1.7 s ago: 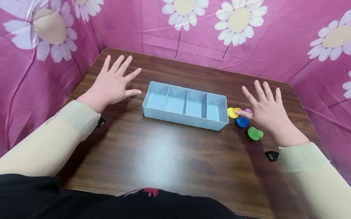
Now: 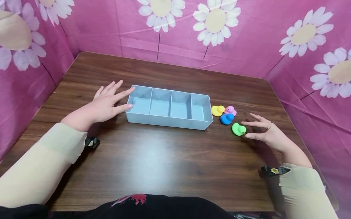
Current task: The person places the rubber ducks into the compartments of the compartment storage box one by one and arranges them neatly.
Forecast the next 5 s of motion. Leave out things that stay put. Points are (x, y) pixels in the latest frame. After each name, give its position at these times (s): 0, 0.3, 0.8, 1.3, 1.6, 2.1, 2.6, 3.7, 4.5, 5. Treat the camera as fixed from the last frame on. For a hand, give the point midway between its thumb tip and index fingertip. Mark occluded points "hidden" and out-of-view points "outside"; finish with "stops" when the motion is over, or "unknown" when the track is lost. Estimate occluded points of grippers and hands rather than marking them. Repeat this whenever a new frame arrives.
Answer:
green rubber duck: (239, 130) (239, 130) (239, 127) (232, 111) (221, 101) (183, 87) (148, 92) (137, 103) (140, 106) (141, 105)
right hand: (249, 129) (247, 130) (247, 127) (240, 111) (229, 99) (187, 85) (150, 90) (138, 100) (140, 103) (141, 98)

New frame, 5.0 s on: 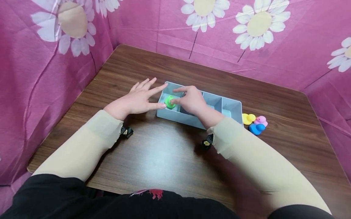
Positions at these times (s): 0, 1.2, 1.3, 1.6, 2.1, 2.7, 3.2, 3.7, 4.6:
pink rubber duck: (261, 121) (261, 121) (261, 121) (263, 120) (264, 119) (268, 110) (262, 99) (246, 94) (206, 94)
right hand: (175, 95) (278, 115) (277, 116) (270, 117) (269, 116) (274, 106) (269, 94) (252, 89) (208, 91)

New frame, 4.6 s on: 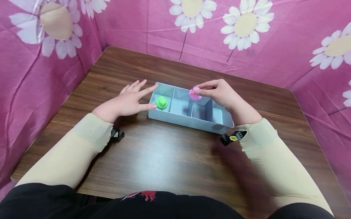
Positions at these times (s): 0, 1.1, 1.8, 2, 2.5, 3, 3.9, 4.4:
pink rubber duck: (195, 94) (182, 105) stops
right hand: (197, 90) (184, 103) (182, 104) (182, 104) (183, 102) (185, 106) (193, 97) (236, 91)

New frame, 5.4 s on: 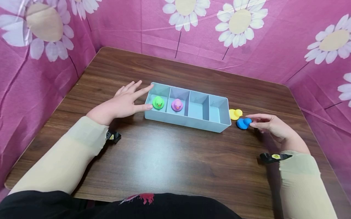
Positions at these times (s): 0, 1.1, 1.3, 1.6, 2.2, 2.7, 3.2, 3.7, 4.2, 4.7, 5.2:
blue rubber duck: (243, 123) (244, 113) (239, 108) (229, 101) (208, 99) (200, 103) (196, 106) (195, 108) stops
right hand: (254, 122) (255, 113) (249, 106) (239, 99) (216, 97) (207, 100) (203, 102) (201, 104) (200, 106) stops

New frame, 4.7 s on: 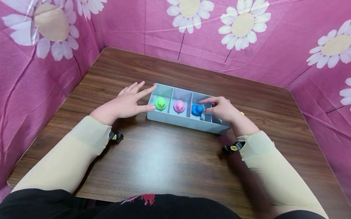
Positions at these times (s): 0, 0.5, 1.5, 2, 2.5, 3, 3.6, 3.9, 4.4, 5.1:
yellow rubber duck: (242, 114) (242, 114) (242, 114) (242, 114) (242, 114) (240, 116) (241, 112) (244, 108) (239, 101) (225, 107)
right hand: (205, 107) (204, 109) (208, 103) (248, 96) (249, 113) (246, 116) (248, 112) (250, 107) (245, 100) (231, 106)

